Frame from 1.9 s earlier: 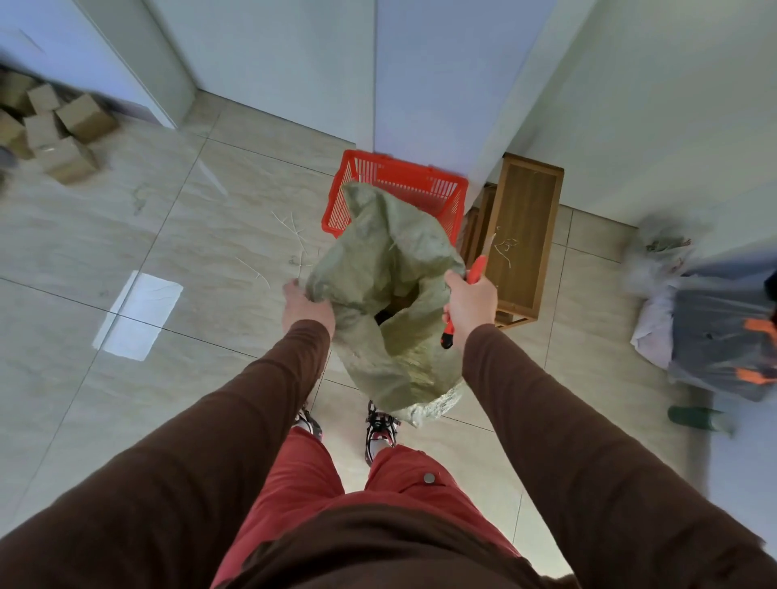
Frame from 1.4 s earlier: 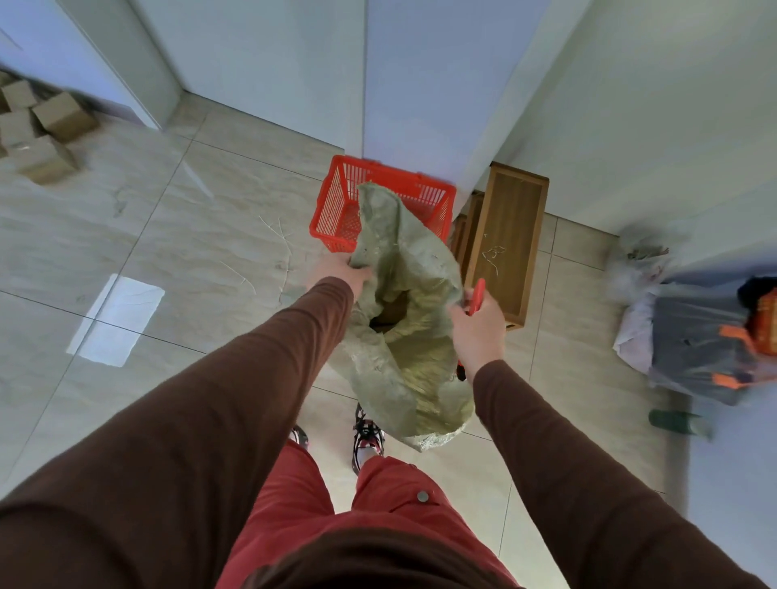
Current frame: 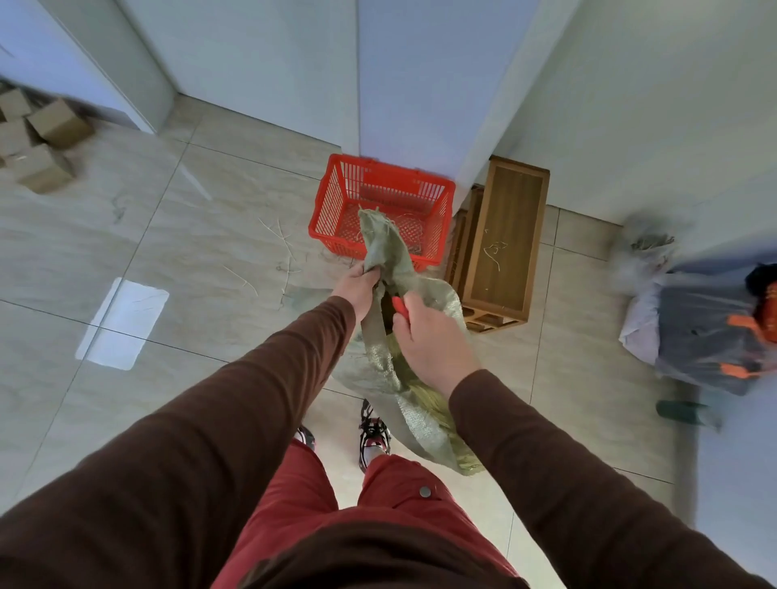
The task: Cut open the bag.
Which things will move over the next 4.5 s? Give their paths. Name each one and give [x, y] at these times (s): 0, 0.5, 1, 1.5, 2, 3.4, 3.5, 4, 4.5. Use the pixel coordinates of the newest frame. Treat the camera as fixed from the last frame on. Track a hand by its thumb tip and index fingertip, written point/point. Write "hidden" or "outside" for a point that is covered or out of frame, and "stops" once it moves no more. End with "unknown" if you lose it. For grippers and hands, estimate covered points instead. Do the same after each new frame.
green woven sack: [401, 364] [406, 362] [404, 365] [399, 356] [403, 364] [395, 365] [389, 371] [379, 341] [375, 323]
red utility knife: [401, 308] [414, 294] [407, 287] [406, 287] [407, 301] [426, 298] [416, 307] [418, 281] [421, 275]
left hand: [375, 272]/[387, 269] [380, 271]/[394, 272] [378, 272]/[388, 274] [384, 261]/[411, 230] [366, 281]/[381, 275] [354, 304]/[356, 290] [356, 302]/[368, 295] [374, 279]/[367, 285] [373, 286]/[370, 263]
right hand: [398, 310]/[405, 317] [419, 301]/[416, 298] [408, 289]/[408, 296] [401, 288]/[401, 291] [403, 300]/[406, 313] [396, 281]/[405, 276] [380, 300]/[401, 268] [392, 271]/[408, 277] [392, 275]/[393, 269]

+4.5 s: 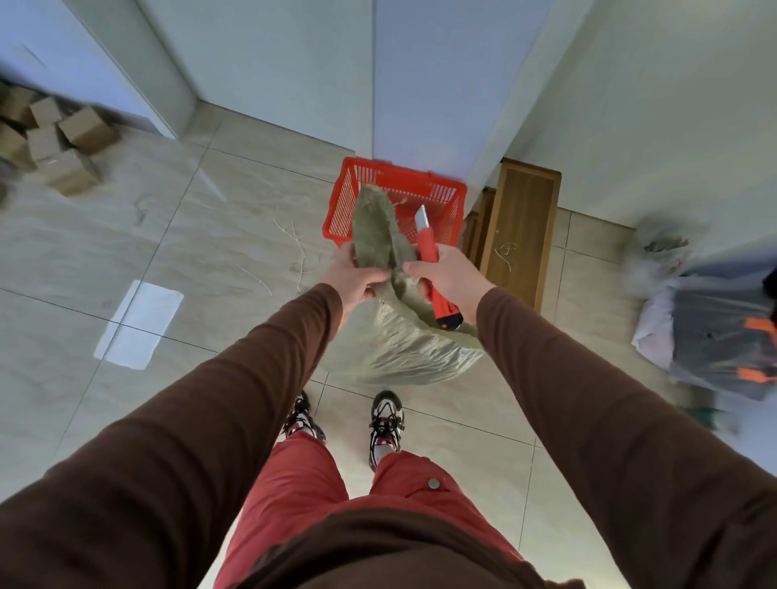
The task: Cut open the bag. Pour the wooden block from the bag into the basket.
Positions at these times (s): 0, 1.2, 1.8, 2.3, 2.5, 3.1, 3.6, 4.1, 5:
green woven sack: [388, 316] [385, 267] [398, 238] [388, 193] [398, 191] [374, 181] [378, 210] [354, 206] [399, 165]
red utility knife: [433, 270] [420, 187] [450, 224] [411, 108] [503, 90] [475, 135] [467, 89] [407, 163] [495, 122]
left hand: [387, 279]/[384, 257] [373, 169]/[397, 202] [437, 94]/[443, 106] [401, 177]/[384, 168] [372, 117]/[373, 125] [396, 181]/[349, 126] [366, 168]/[366, 166] [393, 130]/[394, 137] [310, 197]/[306, 196]
right hand: [405, 269]/[407, 264] [382, 193]/[389, 192] [398, 204]/[413, 177] [366, 5]/[353, 44] [456, 39]/[468, 58] [417, 126]/[406, 135] [416, 52]/[438, 68] [353, 155]/[386, 157] [463, 116]/[462, 129]

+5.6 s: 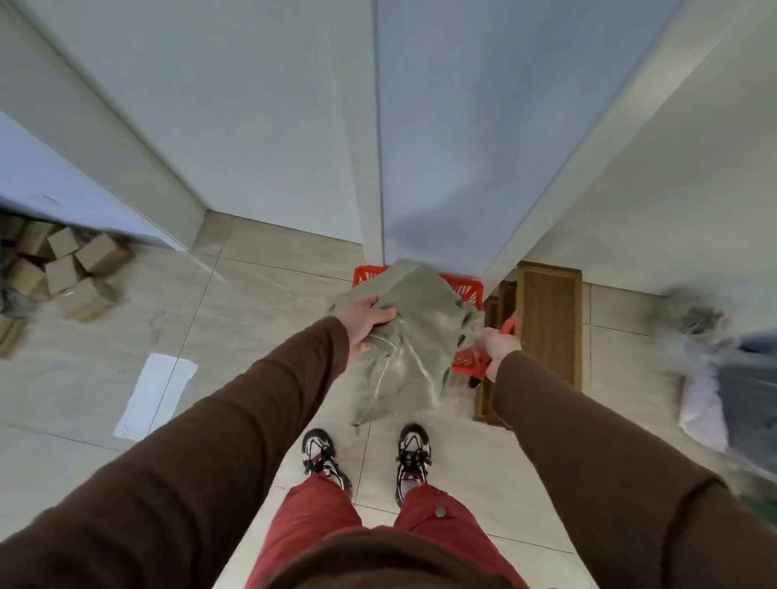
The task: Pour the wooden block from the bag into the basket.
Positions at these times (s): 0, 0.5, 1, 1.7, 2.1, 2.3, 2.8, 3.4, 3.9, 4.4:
green woven sack: [407, 340] [396, 332] [395, 327] [422, 313] [424, 315] [410, 307] [405, 286] [421, 278] [439, 280] [456, 264]
red utility knife: [498, 340] [442, 304] [471, 277] [498, 261] [450, 296] [454, 286] [444, 245] [478, 232] [493, 219] [525, 171]
left hand: [394, 318]/[400, 309] [378, 293]/[396, 267] [353, 434]/[324, 411] [391, 355]/[388, 342] [405, 308]/[412, 299] unknown
right hand: [481, 333]/[474, 334] [418, 292]/[421, 298] [444, 255]/[447, 258] [476, 255]/[481, 254] [434, 313]/[435, 312] [433, 300]/[438, 298] [419, 254]/[430, 263] [445, 231]/[449, 245] [458, 220]/[461, 228] [485, 171]/[495, 183]

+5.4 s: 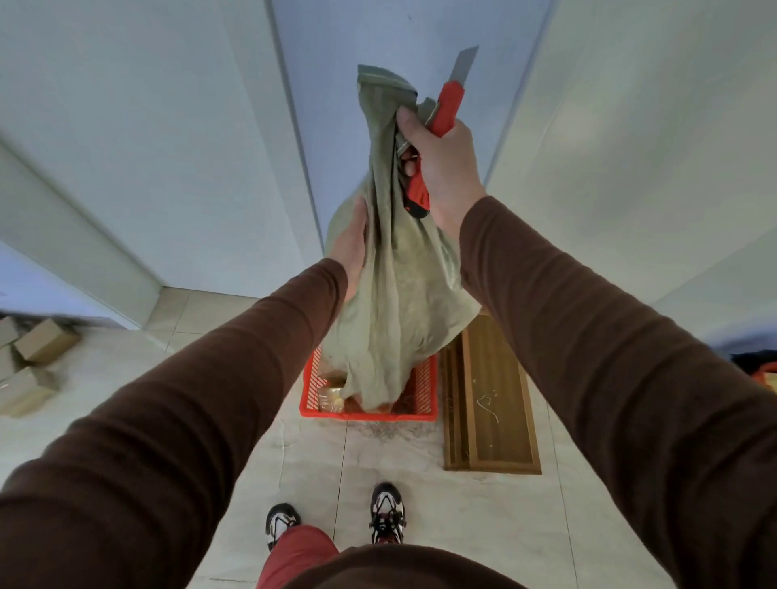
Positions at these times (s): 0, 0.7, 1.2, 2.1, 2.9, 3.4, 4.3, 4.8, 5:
green woven sack: [391, 261] [389, 243] [395, 260] [375, 325] [356, 355] [358, 345] [368, 348] [376, 358] [377, 354]
red utility knife: [437, 134] [418, 94] [436, 109] [455, 176] [438, 235] [419, 243] [417, 278] [407, 255] [413, 247]
left hand: [364, 191]/[395, 212] [431, 199]/[412, 133] [400, 148]/[399, 157] [425, 246]/[372, 146] [393, 282]/[334, 175] [364, 239]/[340, 218] [373, 261]/[331, 204] [349, 218]/[348, 232] [363, 214]/[346, 230]
right hand: [395, 123]/[410, 141] [376, 61]/[379, 80] [396, 162]/[399, 68] [414, 156]/[403, 189] [383, 240]/[382, 237] [368, 245]/[380, 188] [360, 219]/[357, 244] [350, 278]/[364, 220] [355, 260]/[379, 230]

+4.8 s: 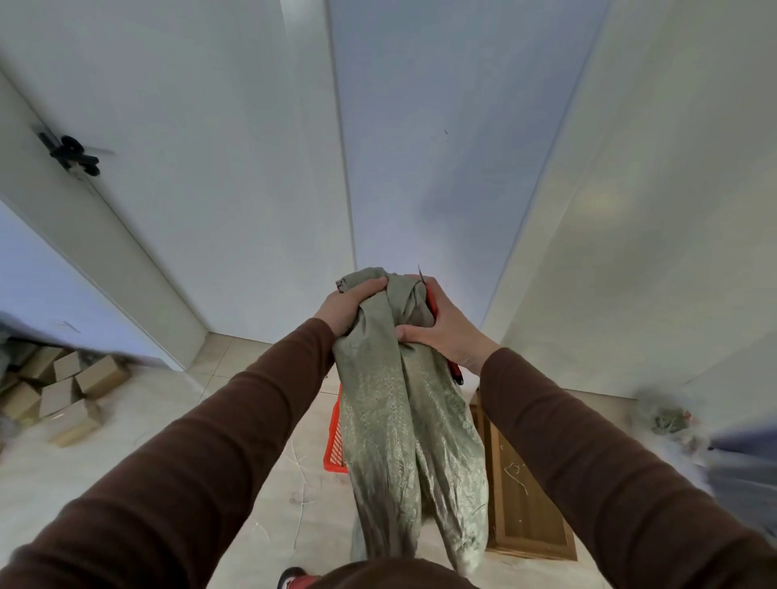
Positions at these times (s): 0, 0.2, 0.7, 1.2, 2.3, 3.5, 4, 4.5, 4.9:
green woven sack: [407, 407] [407, 403] [408, 403] [402, 391] [415, 359] [413, 372] [403, 351] [409, 334] [388, 324]
red utility knife: [437, 316] [443, 309] [446, 330] [452, 361] [448, 323] [451, 336] [450, 318] [461, 328] [443, 341]
left hand: [390, 282]/[387, 293] [402, 281]/[385, 291] [411, 343]/[374, 274] [392, 284]/[393, 292] [407, 303]/[382, 274] [421, 351]/[378, 264] [394, 292]/[372, 285] [424, 329]/[391, 293] [398, 309]/[363, 297]
right hand: [388, 333]/[402, 284] [393, 318]/[414, 293] [404, 285]/[397, 300] [392, 337]/[414, 280] [400, 309]/[428, 280] [405, 293]/[426, 297] [401, 327]/[431, 264] [413, 301]/[436, 292] [397, 316]/[416, 303]

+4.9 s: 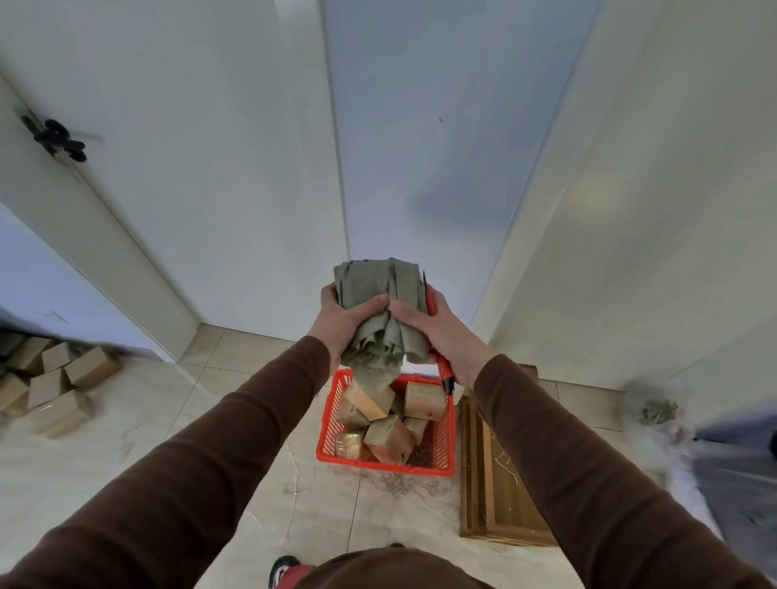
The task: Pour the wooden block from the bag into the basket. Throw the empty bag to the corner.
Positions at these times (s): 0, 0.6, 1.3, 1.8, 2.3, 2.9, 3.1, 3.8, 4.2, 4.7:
green woven sack: [381, 313] [414, 344] [378, 464] outside outside outside outside outside outside outside
red utility knife: [436, 330] [456, 363] [487, 529] outside outside outside outside outside outside outside
left hand: [391, 298]/[356, 286] [405, 330]/[415, 298] [375, 487]/[371, 427] outside/[522, 555] outside outside outside outside outside outside
right hand: [390, 304]/[409, 292] [407, 318]/[412, 335] [452, 450]/[453, 458] outside outside outside outside outside outside outside

